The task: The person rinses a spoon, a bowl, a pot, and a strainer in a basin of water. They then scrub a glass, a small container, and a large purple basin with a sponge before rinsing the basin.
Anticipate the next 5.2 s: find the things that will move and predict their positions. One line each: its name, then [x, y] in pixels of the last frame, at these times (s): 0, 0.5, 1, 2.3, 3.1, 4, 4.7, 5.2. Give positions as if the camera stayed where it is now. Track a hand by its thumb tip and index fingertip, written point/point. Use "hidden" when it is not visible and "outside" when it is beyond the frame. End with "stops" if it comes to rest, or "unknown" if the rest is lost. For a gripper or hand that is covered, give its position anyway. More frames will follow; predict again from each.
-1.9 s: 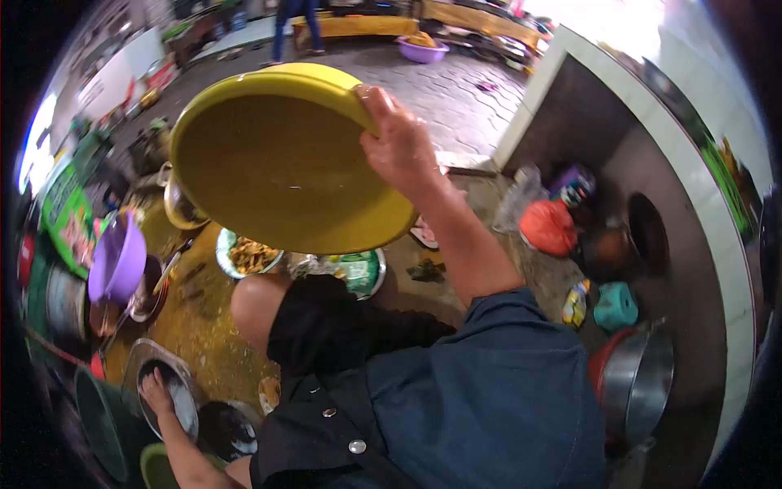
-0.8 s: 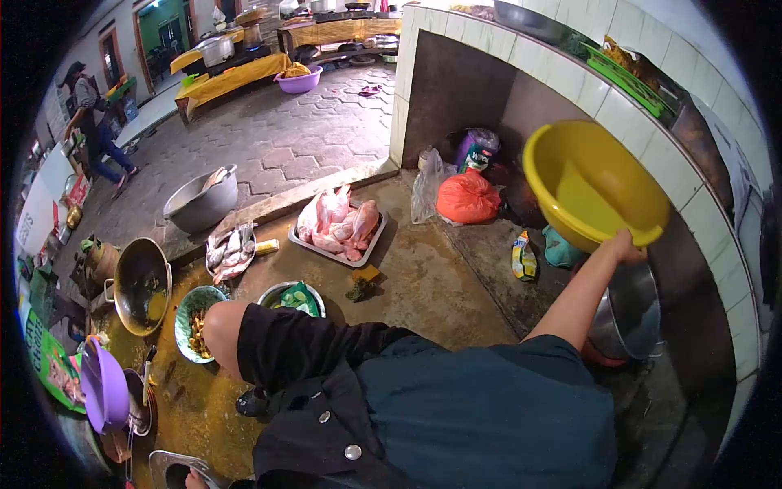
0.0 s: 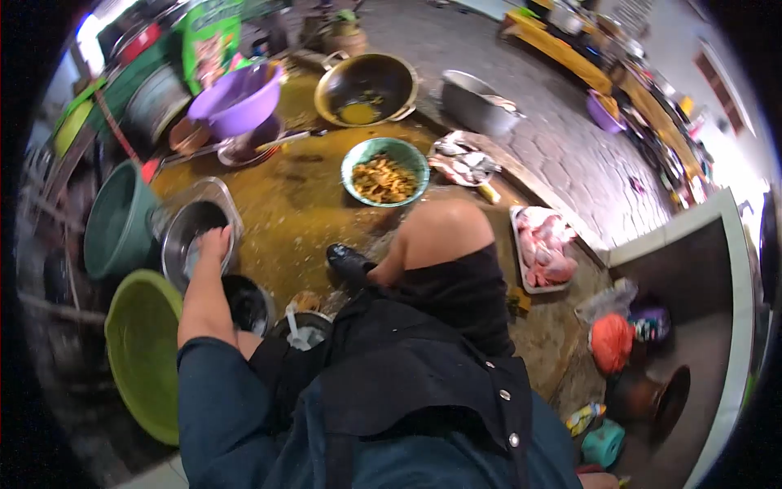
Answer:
small metal ladle: hidden [272, 357] [272, 357] [251, 366] [236, 305] [256, 315] [221, 315] [202, 311]
orange plastic ring: hidden hidden [243, 373] [243, 373] [243, 373] [261, 321] [224, 300] [156, 247]
left hand: [230, 228]/[222, 235] [191, 264]/[188, 264] [176, 350]/[177, 354] [166, 371]/[173, 364] [152, 327]/[168, 317] [166, 355]/[171, 356] [161, 341]/[172, 335] [132, 326]/[138, 319]
right hand: [633, 448]/[636, 456] [619, 264]/[628, 252] outside [264, 368]/[247, 369] [240, 308]/[237, 302] [258, 329]/[259, 322] [216, 319]/[217, 319] [153, 301]/[149, 284]

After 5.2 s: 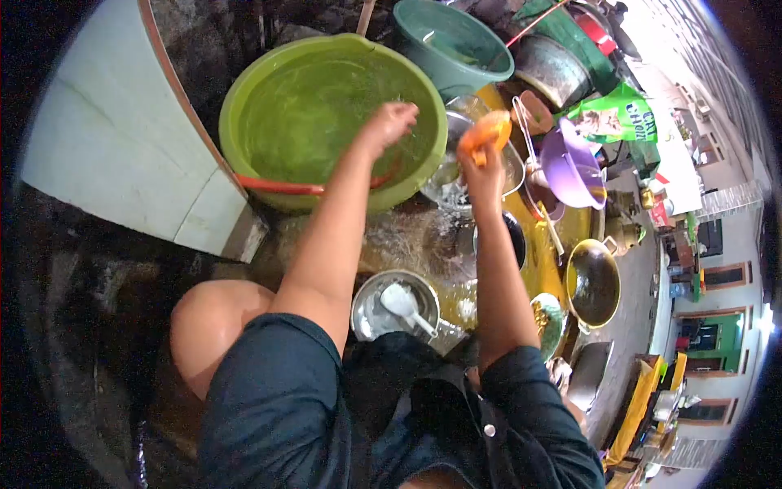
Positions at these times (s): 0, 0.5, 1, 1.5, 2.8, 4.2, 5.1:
small metal ladle: [427, 199] [432, 175] [432, 175] [432, 175] [432, 175] hidden hidden
orange plastic ring: [486, 133] [355, 122] stops
white plastic rice spoon: [403, 306] [403, 306] [403, 306] [403, 306] [436, 214] [318, 116] [318, 116]
shallow steel bowl: [395, 309] [395, 309] [395, 310] [436, 263] [421, 256] [421, 256] [438, 218]
left hand: [419, 109]/[418, 114] [287, 121]/[280, 125] [370, 171]/[360, 166] [381, 138]/[373, 127] [444, 153]/[454, 170] [363, 135]/[371, 150] [462, 165]/[464, 178]
right hand: [461, 152]/[475, 143] [393, 161]/[398, 137] [417, 322]/[430, 300] [446, 285]/[447, 283] [444, 246]/[449, 230] [411, 214]/[405, 211] [445, 206]/[441, 204]

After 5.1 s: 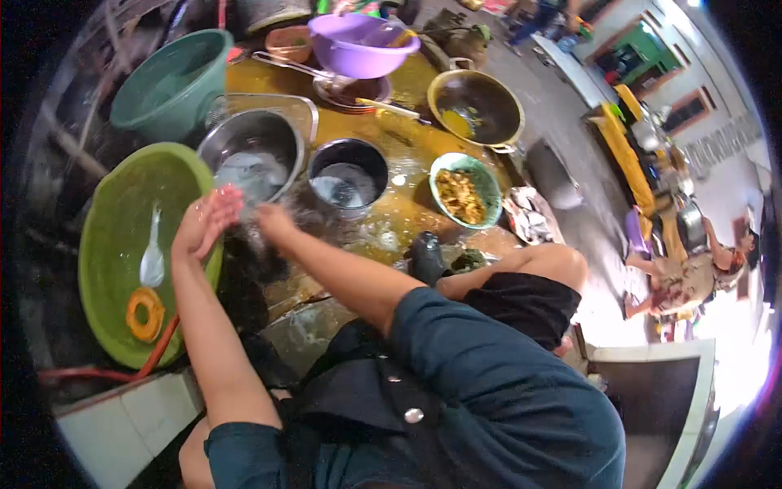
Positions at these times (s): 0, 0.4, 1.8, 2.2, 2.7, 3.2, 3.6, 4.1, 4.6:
shallow steel bowl: [259, 232] [274, 232] [168, 235] [174, 237] [167, 218] [213, 196] [311, 205] [348, 200] [353, 193]
wooden spatula: hidden [313, 293] [313, 293] [313, 293] [313, 293] [313, 293] [313, 293] [310, 287] [318, 277]
left hand: [211, 192]/[229, 193] [162, 242]/[174, 239] [156, 262]/[172, 262] [167, 259]/[169, 269] [154, 266]/[148, 262] [173, 247]/[183, 243] [279, 267]/[285, 275] [301, 297]/[293, 286] [303, 300]/[297, 284]
right hand: [255, 217]/[253, 217] [292, 196]/[288, 208] [187, 232]/[183, 237] [206, 233]/[193, 241] [209, 220]/[223, 210] [249, 226]/[243, 222] [345, 239]/[339, 235] [380, 235]/[374, 236] [385, 231]/[381, 231]

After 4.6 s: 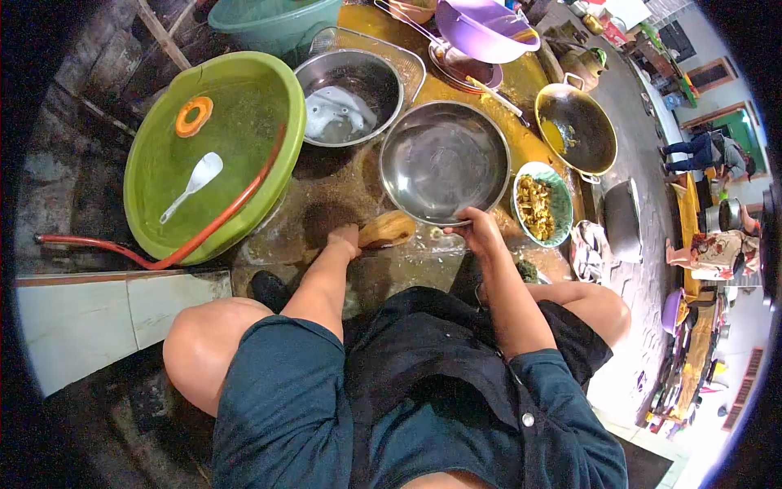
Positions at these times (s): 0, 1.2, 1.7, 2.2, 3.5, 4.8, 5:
shallow steel bowl: [445, 164] [433, 136] [300, 92] [224, 75] [369, 55] [515, 97] [511, 85]
grey pot with black interior: [430, 147] [430, 147] [430, 147] [430, 147] [430, 147] [451, 166] [451, 143]
wooden spatula: [376, 232] [353, 206] [348, 191] [191, 147] [183, 180] stops
left hand: [352, 248]/[351, 232] [339, 216]/[334, 188] [339, 210]/[335, 198] [214, 144]/[221, 140] [320, 90]/[330, 83] [425, 133]/[426, 140] [395, 124]/[407, 129]
right hand: [463, 212]/[458, 210] [461, 190]/[473, 168] [362, 140]/[375, 110] [275, 120]/[289, 81] [393, 98]/[387, 94] [557, 134]/[560, 118] [562, 120]/[564, 101]

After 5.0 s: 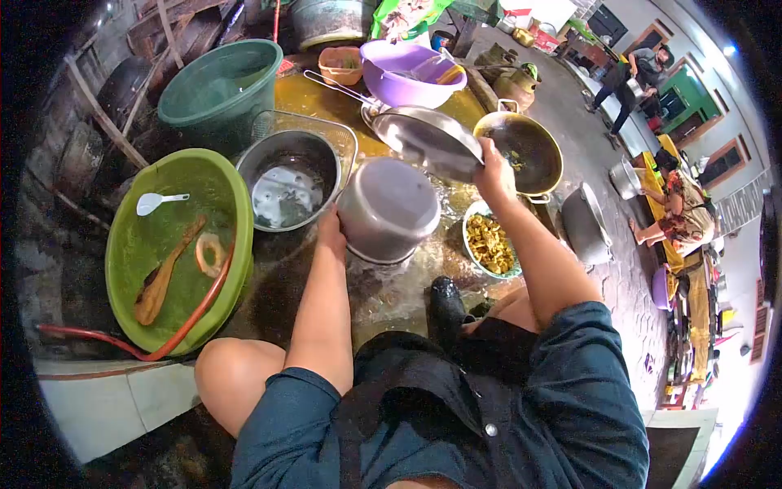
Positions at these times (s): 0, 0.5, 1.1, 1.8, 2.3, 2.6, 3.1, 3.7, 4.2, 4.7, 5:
shallow steel bowl: [428, 143] [357, 118] [173, 227] [272, 170] [389, 157] [457, 144] [280, 157] [173, 229] [188, 231] [194, 215] [242, 207]
grey pot with black interior: [387, 209] [345, 251] [318, 300] [333, 264] [315, 259] [294, 226] [115, 257] [117, 270] [153, 259] [157, 260] [155, 268]
left hand: [334, 202]/[346, 203] [376, 255]/[374, 256] [318, 294]/[299, 276] [309, 251]/[303, 244] [352, 243]/[356, 232] [341, 222]/[349, 209] [126, 263]/[107, 255] [144, 283]/[121, 268] [165, 279]/[144, 261] [156, 276]/[164, 278] [184, 257]/[159, 260]
right hand: [483, 164]/[481, 144] [401, 152]/[412, 130] [216, 225]/[212, 208] [300, 210]/[300, 197] [419, 200]/[434, 179] [468, 191]/[486, 185] [315, 197]/[329, 166] [216, 228]/[210, 208] [222, 221]/[221, 207] [225, 232]/[224, 227] [289, 242]/[280, 237]

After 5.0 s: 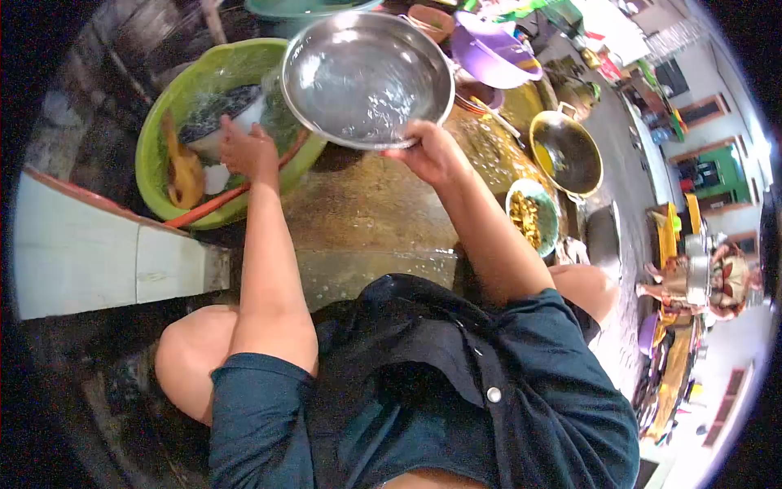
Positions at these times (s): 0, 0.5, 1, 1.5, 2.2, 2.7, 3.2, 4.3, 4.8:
shallow steel bowl: [367, 81] [454, 249] [480, 229] [530, 167] [240, 100] [227, 141] [242, 95] [578, 297] [582, 283]
grey pot with black interior: [224, 120] [195, 155] stops
left hand: [255, 123]/[225, 118] [333, 136]/[315, 128] [336, 132]/[318, 128] [336, 130]/[319, 127] [331, 129]/[324, 128] [336, 128]/[320, 124] [294, 135]/[301, 123] [345, 123]/[323, 125] [341, 122]/[317, 123]
right hand: [403, 127]/[390, 122] [470, 276]/[461, 275] [483, 254]/[479, 249] [526, 190]/[548, 190] [290, 101]/[292, 82] [269, 131]/[269, 115] [282, 112]/[278, 110] [569, 321]/[569, 317] [574, 296]/[575, 294]

